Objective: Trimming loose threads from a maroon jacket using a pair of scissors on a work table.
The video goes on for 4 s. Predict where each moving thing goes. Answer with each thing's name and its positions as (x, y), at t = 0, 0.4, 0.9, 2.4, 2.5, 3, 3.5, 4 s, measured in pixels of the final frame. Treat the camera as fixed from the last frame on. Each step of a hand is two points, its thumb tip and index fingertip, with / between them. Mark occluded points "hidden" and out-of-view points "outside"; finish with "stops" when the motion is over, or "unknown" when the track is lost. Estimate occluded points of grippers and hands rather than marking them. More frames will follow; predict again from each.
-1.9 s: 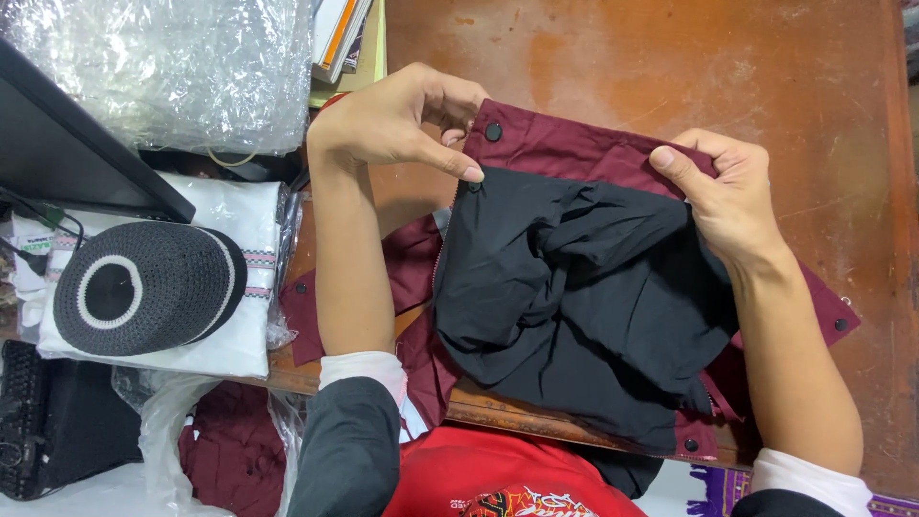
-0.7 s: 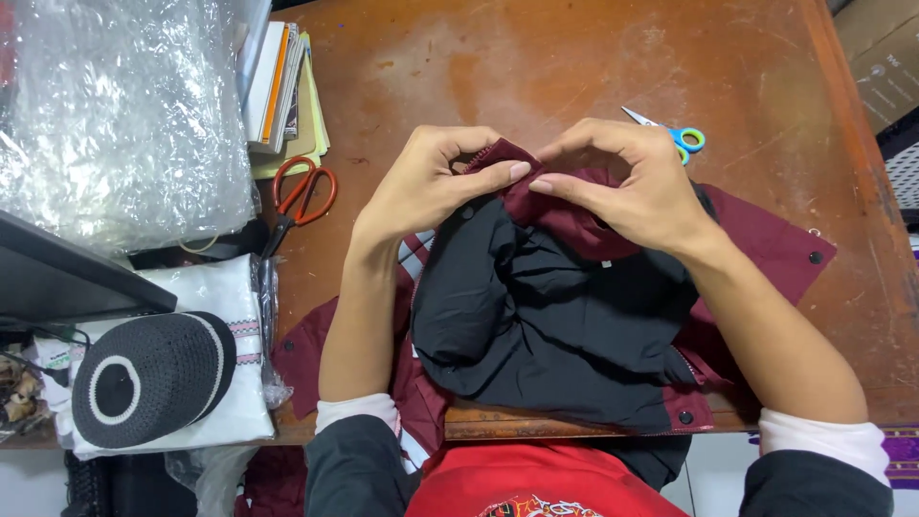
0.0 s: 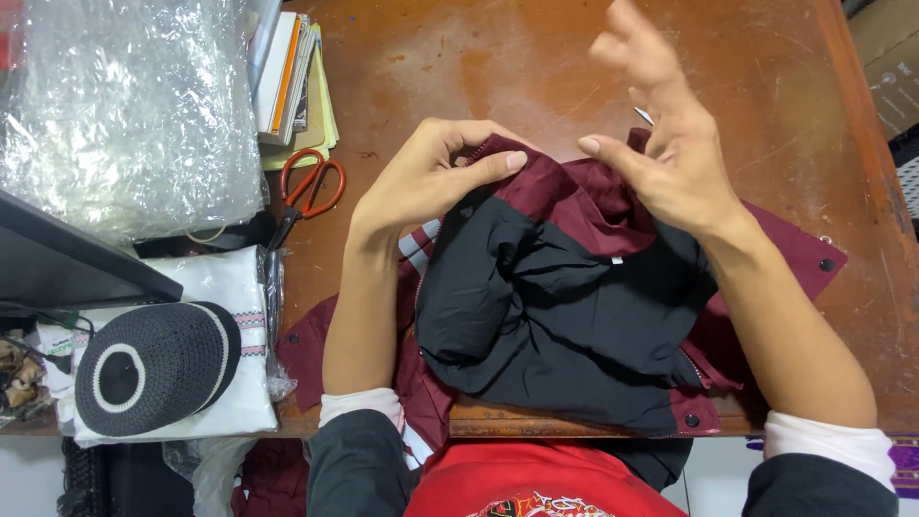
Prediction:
left hand: (524, 161)/(539, 162) (473, 179)/(513, 155) (465, 93)/(474, 128) (545, 166)/(545, 160) (546, 166)/(540, 161) (545, 162)/(540, 156) stops
right hand: (582, 137)/(595, 59) (543, 191)/(557, 188) (543, 190)/(549, 182) (561, 164)/(563, 158) (561, 162)/(563, 159) (561, 159)/(562, 157) (563, 156)/(558, 148) (558, 149)/(555, 149)

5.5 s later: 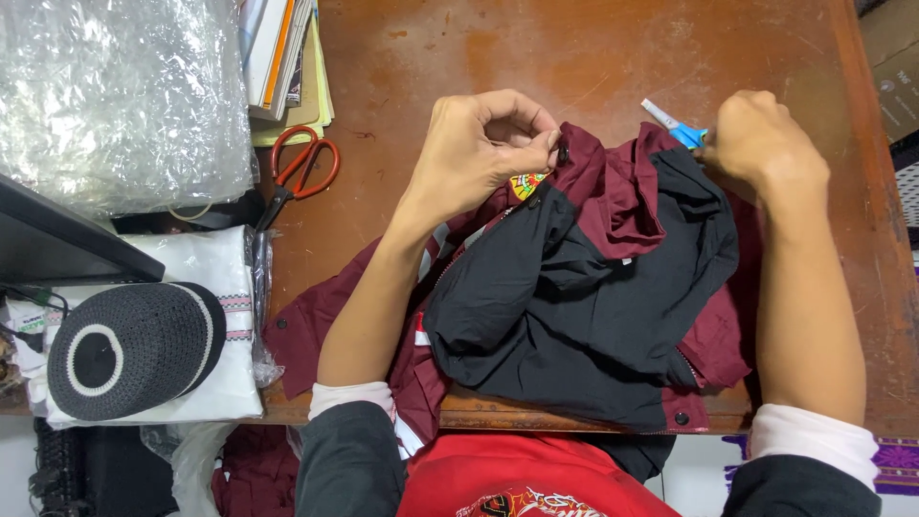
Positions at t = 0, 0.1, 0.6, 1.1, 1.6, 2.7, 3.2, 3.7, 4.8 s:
maroon jacket with black lining: (563, 302) (563, 303) (548, 305) (528, 306) (538, 302) (558, 305) (558, 306) (556, 305) (548, 308)
blue-handled scissors: (685, 134) (685, 137) (672, 109) (564, 182) (573, 179) (566, 175) (562, 176) (561, 183) (580, 167)
left hand: (563, 145)/(554, 142) (557, 146)/(551, 141) (543, 143)/(537, 137) (506, 128)/(505, 121) (507, 132)/(507, 129) (511, 135)/(511, 132) (512, 130)/(510, 130) (513, 134)/(512, 126) (510, 112)/(502, 112)
right hand: (708, 154)/(737, 160) (700, 162)/(734, 131) (649, 173)/(667, 139) (575, 210)/(587, 246) (582, 200)/(599, 249) (563, 190)/(581, 245) (556, 202)/(575, 243) (563, 204)/(581, 251) (574, 199)/(590, 256)

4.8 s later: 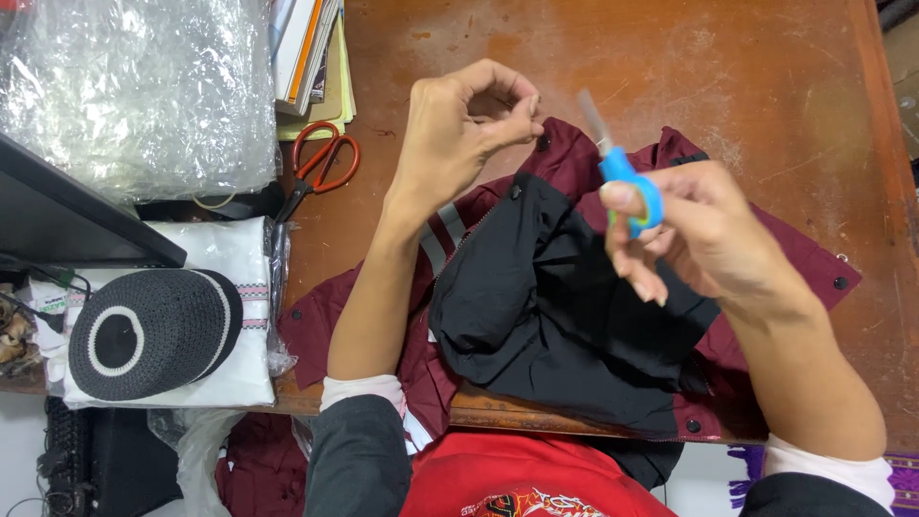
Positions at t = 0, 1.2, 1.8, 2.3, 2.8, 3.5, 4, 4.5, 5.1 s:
maroon jacket with black lining: (574, 304) (571, 300) (590, 299) (591, 300) stops
blue-handled scissors: (616, 165) (634, 130) (629, 131) (623, 134) (624, 132) (626, 127) (641, 123) (634, 132) (642, 125)
left hand: (543, 111)/(535, 112) (572, 178)/(567, 154) (582, 158)/(590, 149) (580, 158)/(579, 153) (592, 168)/(588, 141) (582, 156)/(586, 149) (587, 156)/(590, 145) stops
right hand: (606, 197)/(618, 255) (606, 175)/(654, 170) (616, 170)/(657, 177) (608, 172)/(661, 180) (605, 169)/(660, 179) (613, 164)/(650, 172) (614, 162)/(666, 175) (610, 171)/(656, 177) (616, 167)/(663, 172)

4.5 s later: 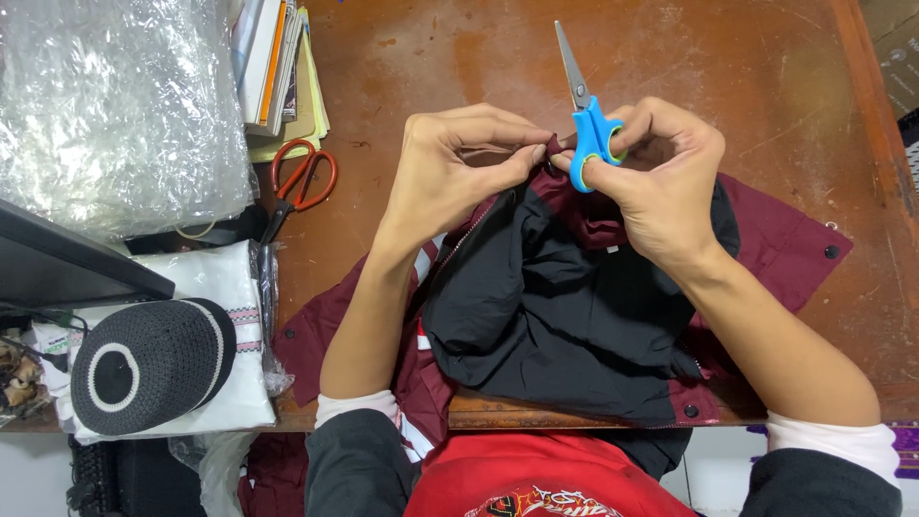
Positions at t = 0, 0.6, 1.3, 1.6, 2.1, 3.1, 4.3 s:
blue-handled scissors: (589, 121) (595, 113) (595, 110) (597, 104) stops
right hand: (571, 162)/(615, 164) (577, 157)/(622, 158) (573, 151)/(627, 159) (584, 145)/(624, 152) (575, 145)/(618, 147) stops

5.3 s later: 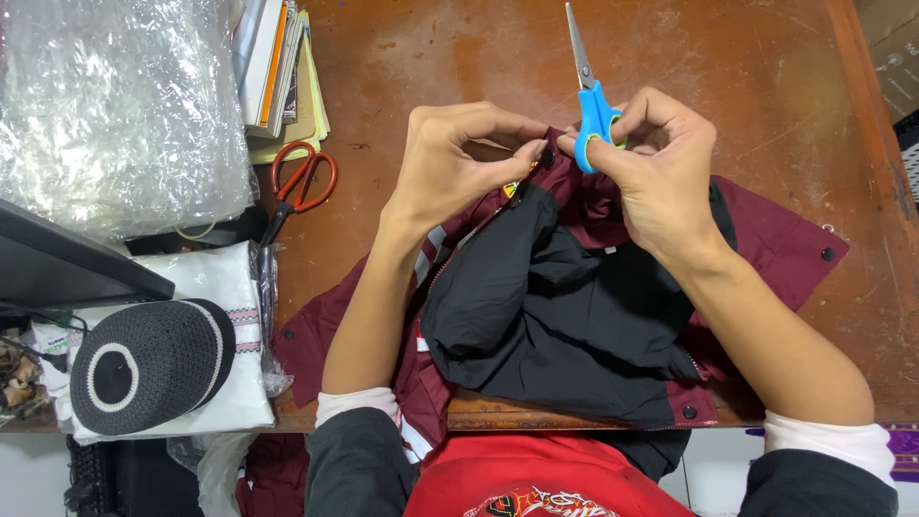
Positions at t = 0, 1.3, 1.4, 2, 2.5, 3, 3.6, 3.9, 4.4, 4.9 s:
maroon jacket with black lining: (564, 299) (548, 301) stops
blue-handled scissors: (593, 103) (539, 196) (541, 190) (537, 185) (534, 187) (533, 187) (571, 123) (564, 132) (567, 138) (581, 120)
left hand: (543, 147)/(545, 135) (493, 130)/(493, 131) (491, 131)/(491, 132) (491, 130)/(488, 131) (489, 128)/(486, 132) (492, 127)/(486, 136) (486, 127)/(481, 124) (424, 99)/(416, 110) (512, 137)/(508, 154) (521, 150)/(528, 155)
right hand: (580, 142)/(618, 146) (546, 202)/(550, 273) (551, 190)/(553, 261) (547, 187)/(546, 259) (533, 201)/(545, 257) (526, 206)/(545, 252) (568, 162)/(595, 175) (561, 171)/(595, 165) (570, 178)/(600, 171) (557, 164)/(608, 164)

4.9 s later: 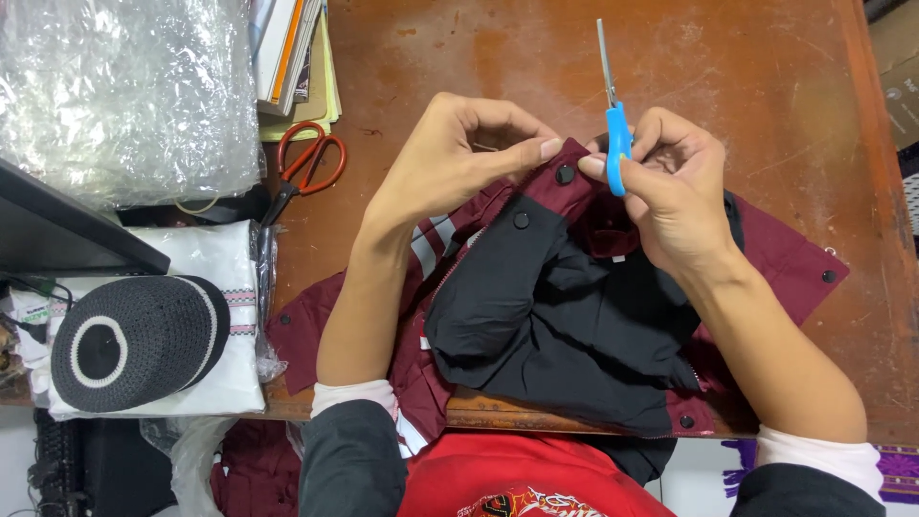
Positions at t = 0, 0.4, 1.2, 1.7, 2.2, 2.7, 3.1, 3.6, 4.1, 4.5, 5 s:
maroon jacket with black lining: (566, 302) (573, 302) (583, 303) (583, 303) (584, 303) (577, 303) (581, 306) (591, 311) (590, 310) (590, 309) (580, 308)
blue-handled scissors: (616, 124) (616, 125) (618, 125) (617, 125) (623, 123) (644, 131) (602, 132) (622, 128) (621, 130) (622, 127) (571, 212)
left hand: (561, 148)/(564, 154) (553, 162)/(564, 150) (560, 162)/(560, 159) (554, 165)/(552, 166) (538, 162)/(544, 157) (529, 163)/(532, 159) (549, 169)/(532, 147) (568, 178)/(570, 159) (564, 166)/(567, 166) (559, 168)/(563, 165) (520, 156)/(526, 149)
right hand: (586, 166)/(640, 171) (586, 169)/(640, 174) (592, 168)/(645, 174) (589, 166)/(643, 175) (588, 156)/(639, 173) (605, 178)/(648, 189) (593, 170)/(633, 180) (600, 171)/(649, 187) (599, 168)/(647, 186) (603, 165)/(641, 183) (565, 237)/(593, 288)

